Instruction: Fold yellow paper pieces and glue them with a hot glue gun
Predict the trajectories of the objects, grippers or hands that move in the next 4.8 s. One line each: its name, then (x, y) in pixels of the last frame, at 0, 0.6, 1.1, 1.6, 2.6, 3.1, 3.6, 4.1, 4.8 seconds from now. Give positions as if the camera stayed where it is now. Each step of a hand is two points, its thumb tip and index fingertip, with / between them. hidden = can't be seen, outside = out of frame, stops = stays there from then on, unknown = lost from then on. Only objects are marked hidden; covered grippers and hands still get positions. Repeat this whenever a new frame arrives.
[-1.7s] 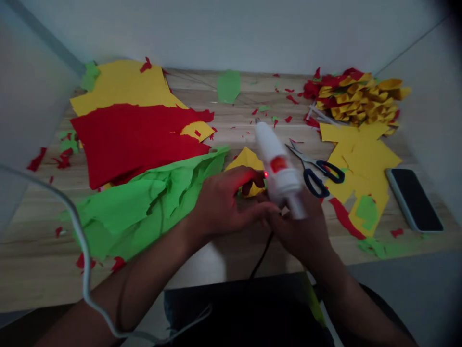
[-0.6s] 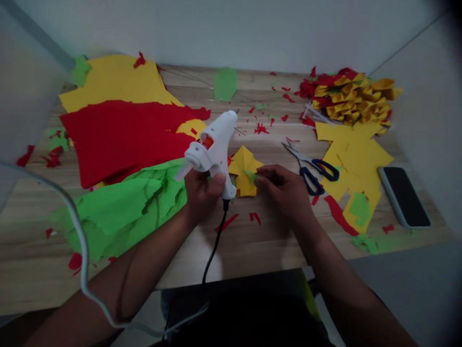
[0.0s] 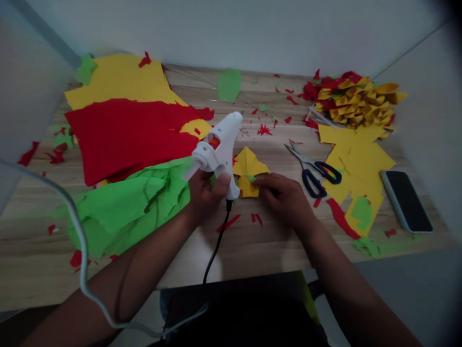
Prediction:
white hot glue gun: (221, 146) (222, 145) (222, 142) outside outside stops
large crumpled green paper sheet: (133, 204) (133, 204) (133, 204) (133, 204) (127, 240) (154, 236) (167, 246) (169, 247) (179, 239)
small green paper scrap: (251, 179) (254, 182) (265, 195) stops
left hand: (232, 172)/(220, 180) (233, 172)/(223, 178) (235, 167)/(224, 176) outside unknown
right hand: (264, 187)/(252, 185) (265, 186)/(253, 182) (272, 181)/(263, 176) (269, 193)/(260, 190) (162, 197)/(144, 192) (166, 190)/(165, 183) (153, 189)/(159, 189) (157, 192)/(158, 198) (163, 196)/(163, 197)

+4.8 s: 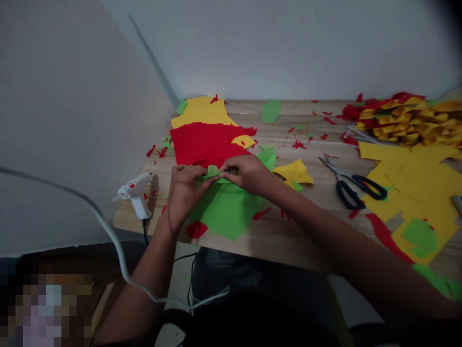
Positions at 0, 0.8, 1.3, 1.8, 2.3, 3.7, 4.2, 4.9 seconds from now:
white hot glue gun: (135, 191) (135, 191) (135, 191) (135, 191) (135, 191) (135, 191) (132, 197) (266, 170)
large crumpled green paper sheet: (227, 204) (225, 206) (227, 205) (213, 187) (198, 181) stops
small green paper scrap: hidden hidden (236, 157) (284, 152) (296, 175) (286, 185) stops
left hand: (218, 177)/(208, 182) (224, 173)/(216, 185) (222, 171)/(217, 177) (198, 150)/(192, 135) (283, 173)/(286, 173) (215, 180)/(211, 193) (145, 208)/(123, 200) (249, 194)/(246, 159)
right hand: (221, 177)/(220, 177) (221, 165)/(223, 165) (234, 156)/(235, 156) (284, 150)/(283, 156) (302, 170)/(299, 174) unknown

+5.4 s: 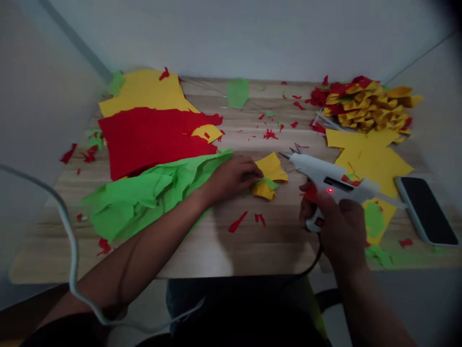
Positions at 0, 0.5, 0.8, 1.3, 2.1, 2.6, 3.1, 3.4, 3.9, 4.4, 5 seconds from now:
white hot glue gun: (328, 183) (315, 185) (310, 182) (306, 183) (305, 184) (302, 185) (302, 185) (303, 185) (303, 184) (307, 184) (344, 182)
left hand: (259, 177)/(260, 177) (257, 183)/(258, 182) (255, 185)/(251, 183) (254, 184)/(253, 183) (254, 186)/(259, 187) (253, 185)/(259, 186) (254, 185)/(259, 187) (253, 186)/(259, 188) (254, 186)/(258, 187) (254, 186)/(259, 187) (256, 184)/(256, 180)
right hand: (314, 187)/(302, 191) (305, 191)/(309, 219) (299, 189)/(320, 224) (295, 193)/(311, 216) (294, 193)/(318, 221) (293, 192)/(322, 224) (293, 192)/(322, 225) (293, 194)/(322, 224) (294, 193)/(323, 223) (299, 193)/(327, 223) (333, 190)/(320, 191)

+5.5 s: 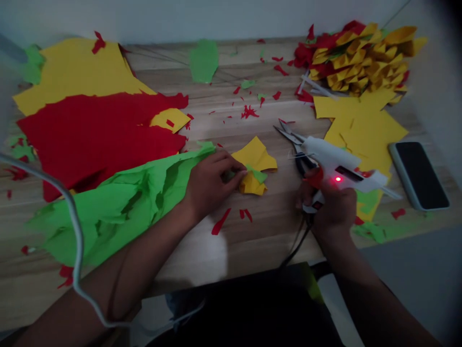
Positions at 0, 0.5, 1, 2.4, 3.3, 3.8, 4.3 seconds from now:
white hot glue gun: (336, 167) (335, 167) (334, 166) (350, 179) outside outside outside
large crumpled green paper sheet: (119, 202) (119, 202) (119, 202) (119, 202) (119, 202) (119, 202) (146, 209)
left hand: (244, 171)/(243, 172) (244, 177)/(246, 177) (239, 179)/(248, 178) (183, 162)/(172, 174) outside outside unknown
right hand: (317, 176)/(306, 178) (315, 177)/(306, 177) (315, 176)/(305, 177) (307, 233)/(290, 177) outside (136, 252)/(118, 251) (156, 201)/(145, 200)

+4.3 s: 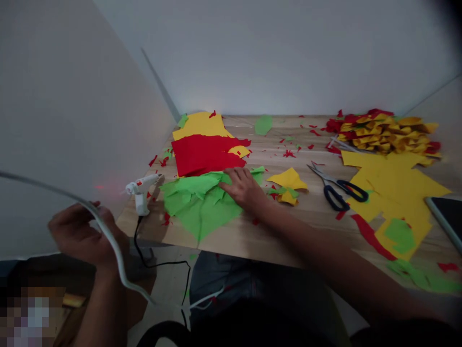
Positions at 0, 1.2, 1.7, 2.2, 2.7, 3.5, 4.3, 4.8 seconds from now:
large crumpled green paper sheet: (206, 200) (229, 199) (229, 191) (228, 196) (226, 197) (227, 186) (217, 173) (212, 172)
palm-sized torn green paper piece: hidden hidden hidden hidden hidden (280, 111) (295, 114) (291, 179)
right hand: (229, 186)/(221, 186) (229, 160)/(235, 161) (229, 141)/(236, 147) (233, 136)/(235, 142) (241, 131)/(242, 141) (278, 96)/(282, 107) (299, 94)/(300, 103) (285, 166)/(292, 173)

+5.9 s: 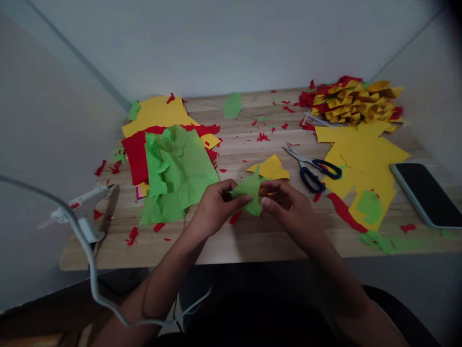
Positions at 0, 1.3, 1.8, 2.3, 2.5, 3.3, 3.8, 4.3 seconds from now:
palm-sized torn green paper piece: (250, 192) (247, 203) (227, 196) (224, 206) (222, 230) (204, 280) (201, 276) (199, 285)
dark-handled scissors: (312, 168) (312, 168) (310, 168) (283, 251) (252, 280) (254, 327) (247, 308) (248, 324)
left hand: (253, 197)/(240, 200) (244, 218)/(236, 220) (230, 206)/(230, 202) (227, 232)/(226, 215) (230, 263)/(227, 229) (198, 303)/(195, 273) (197, 296)/(193, 267) (198, 296)/(194, 265)
right hand: (255, 201)/(261, 198) (272, 183)/(273, 192) (307, 172)/(317, 161) (271, 276)/(268, 239) (227, 299)/(236, 260) outside/(234, 294) (222, 327)/(232, 277) outside/(229, 292)

